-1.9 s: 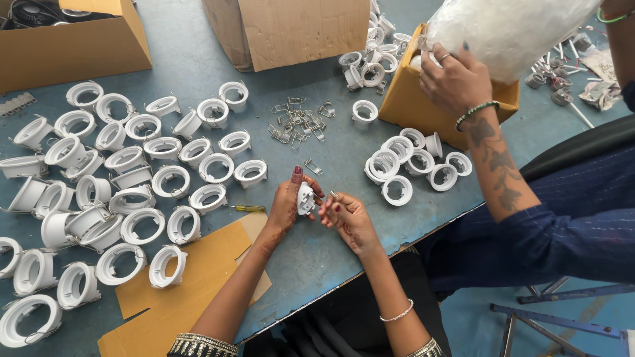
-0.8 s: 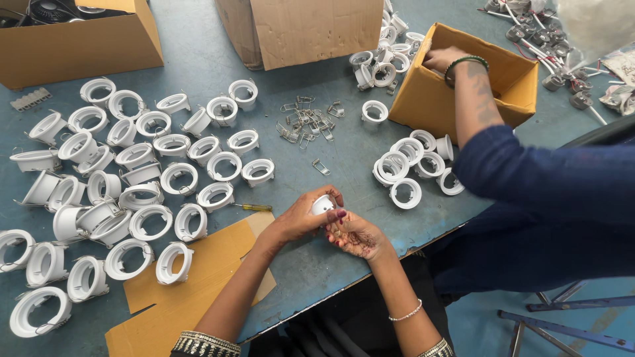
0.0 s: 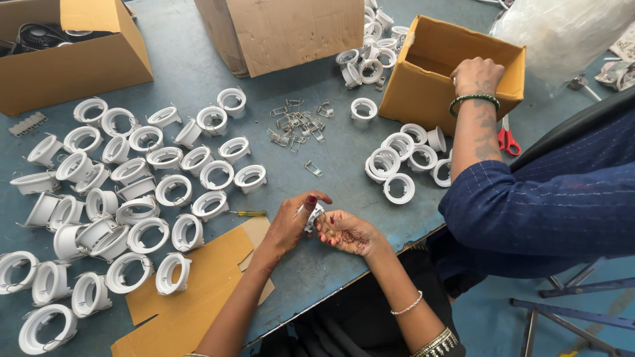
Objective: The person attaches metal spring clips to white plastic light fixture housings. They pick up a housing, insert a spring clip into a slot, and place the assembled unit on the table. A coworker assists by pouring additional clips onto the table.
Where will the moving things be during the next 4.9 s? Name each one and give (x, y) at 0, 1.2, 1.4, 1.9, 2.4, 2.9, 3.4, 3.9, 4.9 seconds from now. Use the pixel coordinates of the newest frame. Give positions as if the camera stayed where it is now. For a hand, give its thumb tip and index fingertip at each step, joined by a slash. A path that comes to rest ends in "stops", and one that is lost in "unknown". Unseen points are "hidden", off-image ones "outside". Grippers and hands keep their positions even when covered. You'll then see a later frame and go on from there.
metal spring clip: (323, 222) (326, 222) (327, 219) (328, 222) (328, 226) (328, 228) stops
left hand: (315, 195)/(329, 206) (327, 203)/(321, 197) (328, 204)/(326, 193) (326, 204)/(317, 197) (327, 203)/(318, 200) (326, 208)/(315, 197) (333, 214)/(322, 206) (334, 214)/(321, 208) (333, 210)/(316, 199)

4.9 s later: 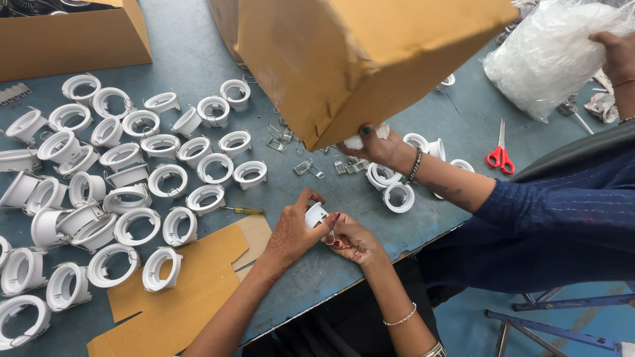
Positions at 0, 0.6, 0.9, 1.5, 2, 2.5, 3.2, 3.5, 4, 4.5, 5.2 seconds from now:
white plastic light housing: (316, 216) (312, 210) (304, 205) (308, 205) (310, 207) (311, 209) (314, 210) (312, 209) (312, 209) (310, 207) (312, 204)
metal spring clip: (329, 236) (327, 230) (319, 223) (324, 224) (325, 226) (326, 227) (328, 228) (326, 228) (325, 227) (324, 225) (325, 222)
left hand: (338, 216)/(321, 203) (333, 207)/(318, 202) (325, 200)/(313, 196) (329, 201)/(316, 197) (331, 203)/(317, 199) (331, 206)/(318, 203) (333, 206)/(320, 204) (333, 206)/(319, 204) (332, 206)/(318, 204) (331, 202)/(318, 201) (332, 199)/(319, 199)
right hand: (331, 222)/(323, 219) (327, 215)/(321, 218) (356, 170)/(356, 168) (354, 160)/(351, 159) (353, 149)/(353, 146) (444, 115)/(439, 110) (484, 114)/(488, 109) (482, 114)/(488, 109) (472, 108)/(478, 103) (385, 121)/(384, 123) (381, 130)/(384, 124)

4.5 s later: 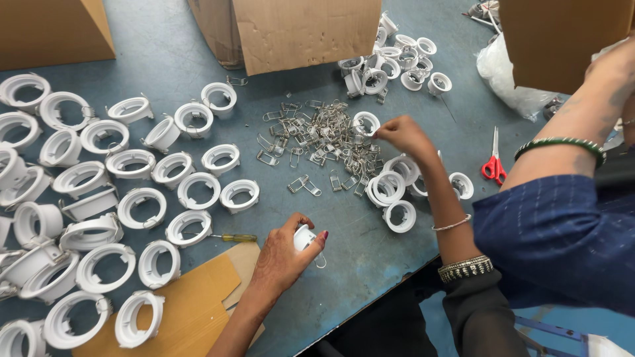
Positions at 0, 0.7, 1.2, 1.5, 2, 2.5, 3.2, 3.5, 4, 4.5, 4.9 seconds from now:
right hand: (378, 133)/(376, 134) (374, 142)/(376, 135) (370, 147)/(372, 143) (379, 137)/(380, 131) (372, 135)/(376, 130) (366, 125)/(363, 129) (361, 126)/(363, 122) (377, 126)/(380, 126) (410, 136)/(396, 132) (369, 150)/(366, 145) (366, 147)/(363, 143)

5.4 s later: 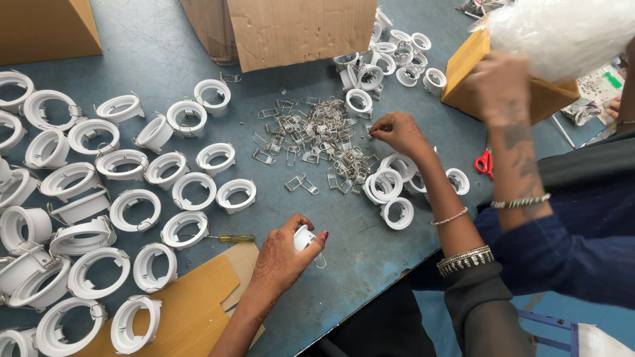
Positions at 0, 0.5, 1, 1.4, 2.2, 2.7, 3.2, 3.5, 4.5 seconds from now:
left hand: (329, 236)/(312, 232) (329, 238)/(312, 231) (330, 239)/(313, 234) (329, 238)/(312, 235) (329, 240)/(312, 234) (330, 240)/(313, 236) (330, 242)/(313, 236) (332, 244)/(314, 237) (331, 253)/(312, 241)
right hand: (374, 137)/(372, 133) (366, 141)/(365, 135) (358, 134)/(359, 133) (363, 147)/(359, 143) (367, 132)/(365, 130) (364, 115)/(363, 112) (360, 114)/(359, 111) (308, 136)/(317, 136) (265, 98)/(272, 94)

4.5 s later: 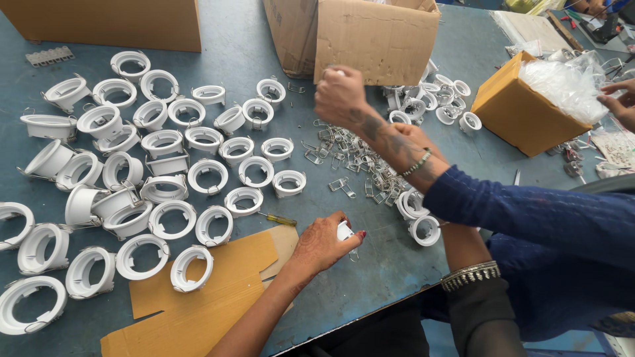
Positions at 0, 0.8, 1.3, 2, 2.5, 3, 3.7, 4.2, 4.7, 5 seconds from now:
right hand: (322, 106)/(328, 104) (341, 145)/(339, 141) (310, 115)/(313, 117) (296, 109)/(290, 105) (292, 122)/(287, 119) (303, 137)/(299, 119) (366, 145)/(368, 139) (384, 163)/(385, 153) (365, 157)/(361, 127) (399, 131)/(393, 121)

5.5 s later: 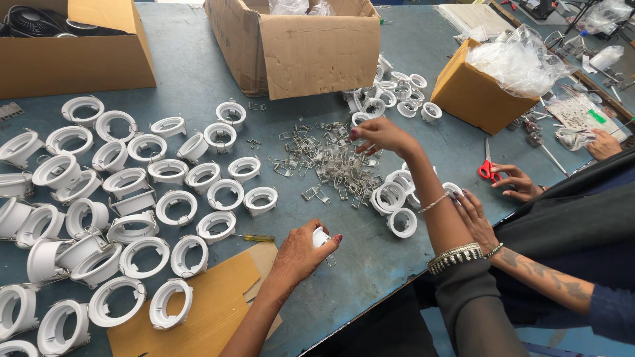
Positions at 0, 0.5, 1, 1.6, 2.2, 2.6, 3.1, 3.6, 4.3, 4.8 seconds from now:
right hand: (358, 131)/(355, 137) (349, 144)/(353, 139) (346, 144)/(352, 143) (276, 143)/(278, 140) (296, 135)/(297, 125) (336, 164)/(327, 147) (357, 128)/(349, 124) (356, 197)/(337, 159) (348, 142)/(349, 138) (365, 123)/(360, 112)

